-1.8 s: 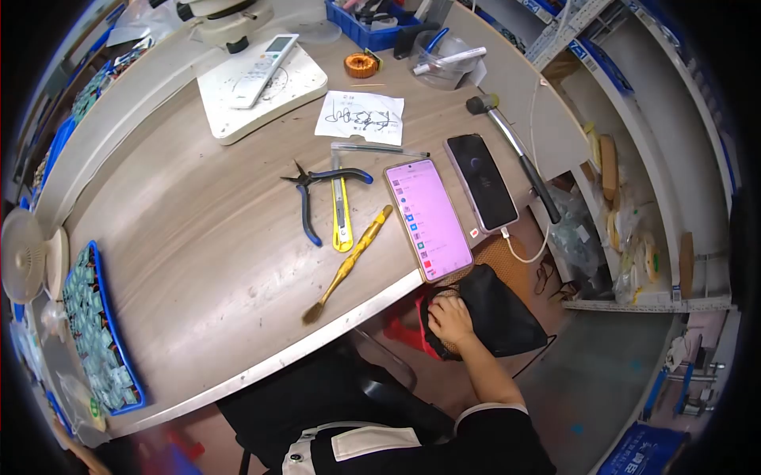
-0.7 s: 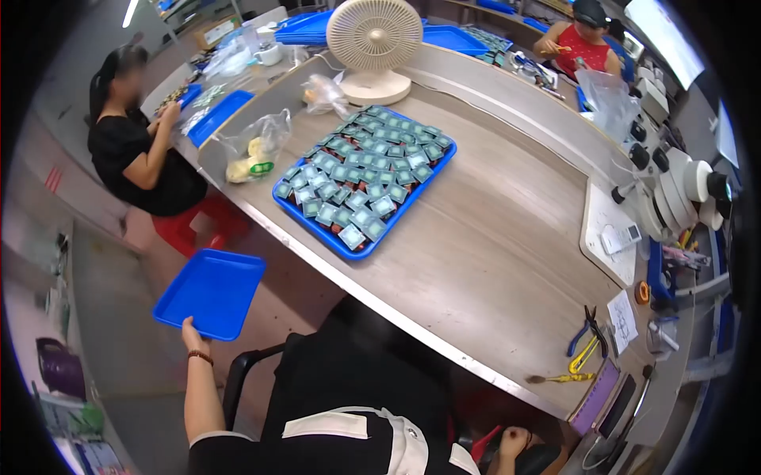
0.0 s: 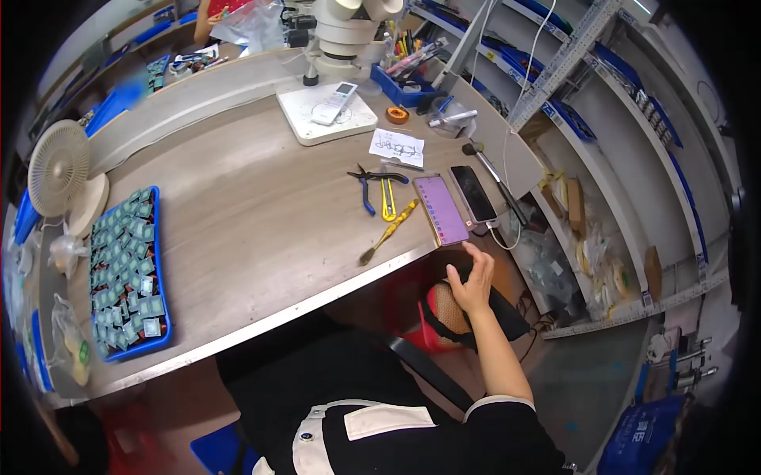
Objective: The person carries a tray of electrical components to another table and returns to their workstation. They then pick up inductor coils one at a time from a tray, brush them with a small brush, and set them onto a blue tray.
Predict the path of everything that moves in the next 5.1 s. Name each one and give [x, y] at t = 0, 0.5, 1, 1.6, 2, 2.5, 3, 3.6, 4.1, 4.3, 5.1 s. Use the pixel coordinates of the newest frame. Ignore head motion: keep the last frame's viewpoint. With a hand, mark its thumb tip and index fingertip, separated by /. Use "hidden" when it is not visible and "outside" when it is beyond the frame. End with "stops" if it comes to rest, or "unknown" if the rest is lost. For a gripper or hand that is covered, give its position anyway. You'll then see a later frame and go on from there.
empty blue plastic tray: [221, 451] [204, 458] [221, 472] outside outside outside outside [121, 440] [258, 284] [250, 269] [242, 258]
small yellow-handled brush: [390, 232] [390, 232] [309, 244] [135, 442] [140, 438] [200, 472] [218, 440] [262, 342] [406, 231] [390, 219] [381, 202]
left hand: [222, 469]/[215, 474] outside outside outside outside outside outside unknown
right hand: [450, 268]/[469, 247] [413, 234]/[403, 216] [304, 269]/[285, 263] [142, 453]/[136, 457] [153, 457]/[145, 459] outside [213, 447]/[211, 445] [232, 371]/[234, 372] [370, 264]/[363, 247] [359, 244]/[352, 230] [370, 214]/[375, 214]

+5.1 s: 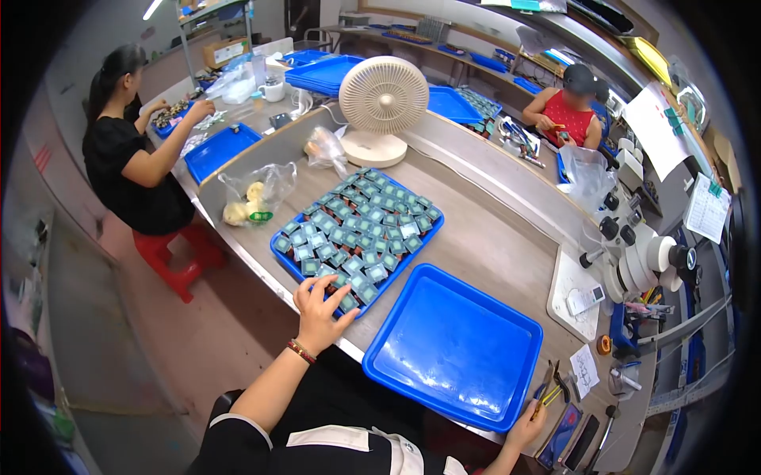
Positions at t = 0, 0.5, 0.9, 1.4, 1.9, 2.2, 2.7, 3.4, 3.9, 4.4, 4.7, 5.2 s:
small yellow-handled brush: [543, 398] [554, 405] [471, 411] [405, 423] [387, 425] [403, 420] [395, 427] [395, 420] [388, 419] [355, 423] [348, 417] [385, 419]
copper inductor coil with green base: [347, 304] [328, 318] [324, 386] [324, 407] [340, 411] [356, 411] [356, 405] [353, 408] [347, 410] [328, 399] [315, 397] [309, 396]
left hand: [356, 312]/[347, 289] [323, 316]/[332, 300] [347, 398]/[324, 343] [330, 434]/[349, 371] [341, 426]/[359, 376] [341, 418]/[342, 379] [344, 418]/[353, 383] [321, 403]/[348, 380] [316, 406]/[342, 385] [301, 401]/[326, 382] [288, 397]/[312, 382] [297, 398]/[316, 371]
right hand: [536, 403]/[536, 404] [548, 403]/[549, 399] [467, 418]/[473, 401] [359, 437]/[380, 396] [340, 432]/[346, 402] [352, 432]/[366, 400] [347, 426]/[362, 396] [342, 432]/[362, 391] [338, 435]/[355, 387] [361, 420]/[369, 403] [360, 408]/[363, 401] [367, 417]/[385, 406]

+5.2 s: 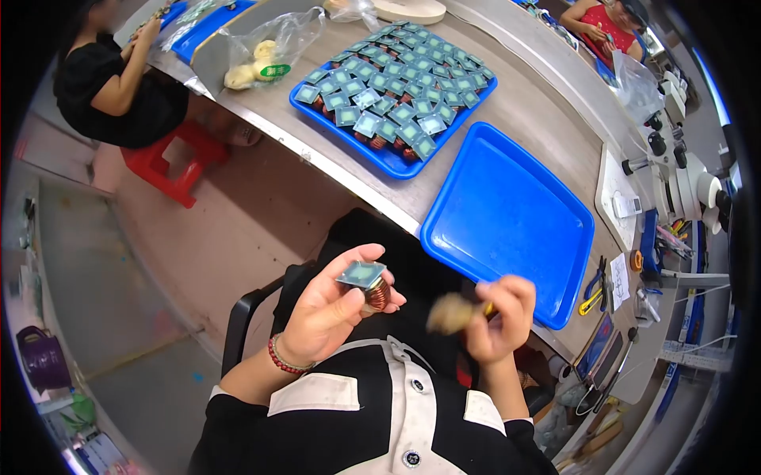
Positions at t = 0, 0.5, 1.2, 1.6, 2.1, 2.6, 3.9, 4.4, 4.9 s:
small yellow-handled brush: [476, 311] [410, 371] [418, 378] [455, 303] [446, 318] [459, 297] [456, 260] [383, 314] [383, 286]
copper inductor coil with green base: [366, 285] [359, 295] [362, 293] [364, 292] [366, 289] [353, 282] [323, 286] [316, 274] [314, 262]
left hand: [358, 291]/[378, 246] [363, 310]/[362, 261] [365, 308]/[364, 258] [353, 304]/[362, 251] [343, 290]/[362, 265] [331, 269]/[358, 242] [284, 266]/[345, 236] [275, 264]/[325, 226] [275, 263]/[310, 218]
right hand: [451, 309]/[476, 292] [382, 337]/[404, 325] [383, 347]/[410, 336] [431, 284]/[444, 260] [442, 310]/[454, 293] [455, 300]/[463, 285] [454, 261]/[463, 248] [389, 317]/[393, 299] [386, 294]/[390, 278]

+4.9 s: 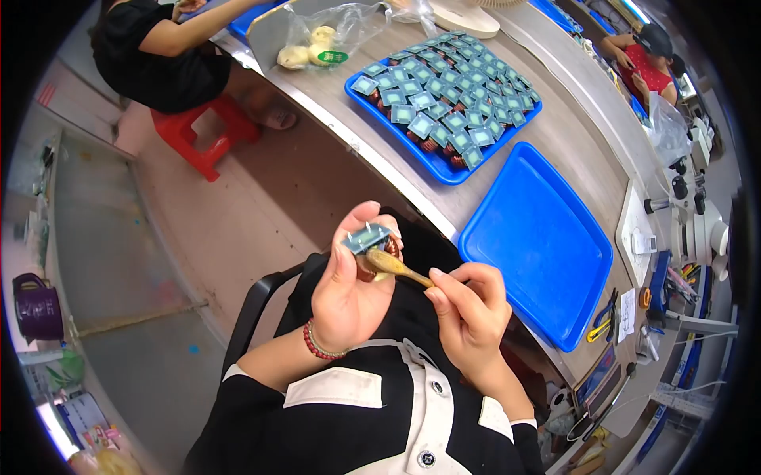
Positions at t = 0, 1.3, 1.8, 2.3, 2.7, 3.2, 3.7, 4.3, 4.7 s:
small yellow-handled brush: [430, 284] [325, 371] [326, 374] [328, 377] [408, 300] [486, 264] [484, 245] [496, 252] [468, 273]
copper inductor coil with green base: [373, 249] [365, 243] [362, 250] [362, 252] [351, 258] [336, 282] [350, 278] [356, 271] [370, 263]
left hand: [334, 245]/[374, 206] [318, 245]/[366, 198] [311, 236]/[368, 201] [315, 245]/[367, 206] [312, 235]/[359, 204] [298, 260]/[346, 237] [312, 252]/[363, 225] [321, 247]/[369, 218] [343, 240]/[374, 233]
right hand: [432, 292]/[440, 277] [319, 396]/[320, 382] [312, 400]/[309, 381] [317, 400]/[308, 383] [409, 307]/[420, 289] [471, 268]/[484, 254] [475, 257]/[490, 244] [493, 257]/[503, 246] [465, 276]/[476, 264]

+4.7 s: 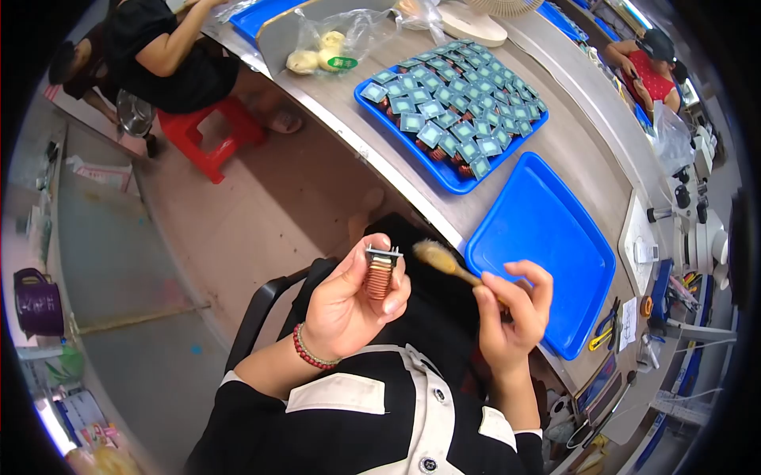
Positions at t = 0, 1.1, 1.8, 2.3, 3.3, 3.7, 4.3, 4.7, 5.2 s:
small yellow-handled brush: [476, 283] [513, 308] [491, 269] [488, 270] [451, 272] [432, 273] [433, 305] [419, 298] [450, 288]
copper inductor coil with green base: [380, 272] [406, 305] [412, 311] [412, 311] [382, 306] [378, 305] [356, 278] [366, 289] [379, 302]
left hand: [354, 248]/[386, 242] [376, 296]/[410, 276] [392, 283]/[418, 290] [397, 286]/[420, 287] [366, 278]/[391, 287] [363, 279]/[387, 283] [335, 262]/[356, 261] [342, 262]/[364, 262] [361, 277]/[385, 274]
right hand: [473, 285]/[484, 274] [439, 328]/[453, 285] [428, 319]/[442, 292] [429, 310]/[439, 293] [401, 318]/[415, 300] [390, 315]/[399, 280] [430, 302]/[434, 282] [428, 297]/[431, 277] [401, 310]/[398, 278]

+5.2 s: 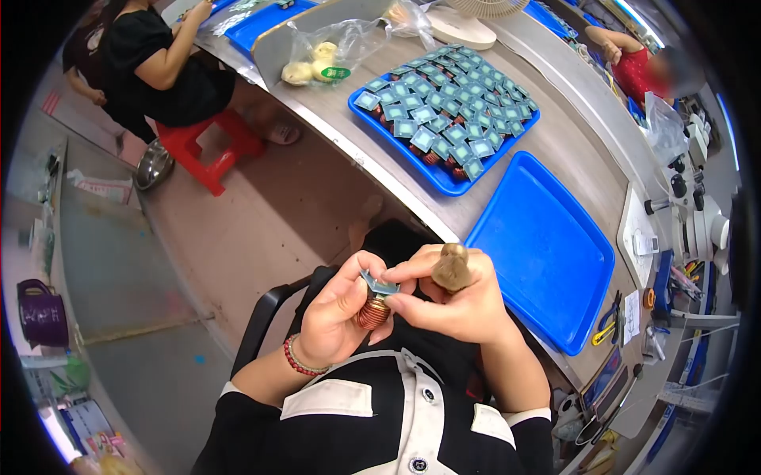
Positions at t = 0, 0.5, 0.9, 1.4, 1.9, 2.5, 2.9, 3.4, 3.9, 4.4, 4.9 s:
small yellow-handled brush: [445, 285] [430, 283] [425, 279] [436, 283] [437, 282] [429, 291] [475, 287] [479, 283] [477, 283] [475, 283] [428, 296]
copper inductor coil with green base: [376, 300] [370, 298] [373, 302] [382, 304] [374, 301] [371, 287] [354, 287] [370, 286] [383, 294] [383, 279] [393, 288]
left hand: [358, 276]/[381, 274] [355, 277]/[379, 274] [357, 282]/[381, 278] [363, 281]/[382, 280] [355, 287]/[376, 277] [351, 261]/[372, 262] [337, 263]/[362, 268] [352, 263]/[375, 269] [360, 270]/[389, 273] [365, 263]/[391, 255] [370, 278]/[411, 258]
right hand: [397, 308]/[393, 277] [400, 298]/[386, 275] [392, 298]/[393, 282] [389, 301]/[372, 268] [389, 305]/[366, 276] [440, 291]/[442, 274] [459, 290]/[461, 277] [477, 287]/[477, 277] unknown

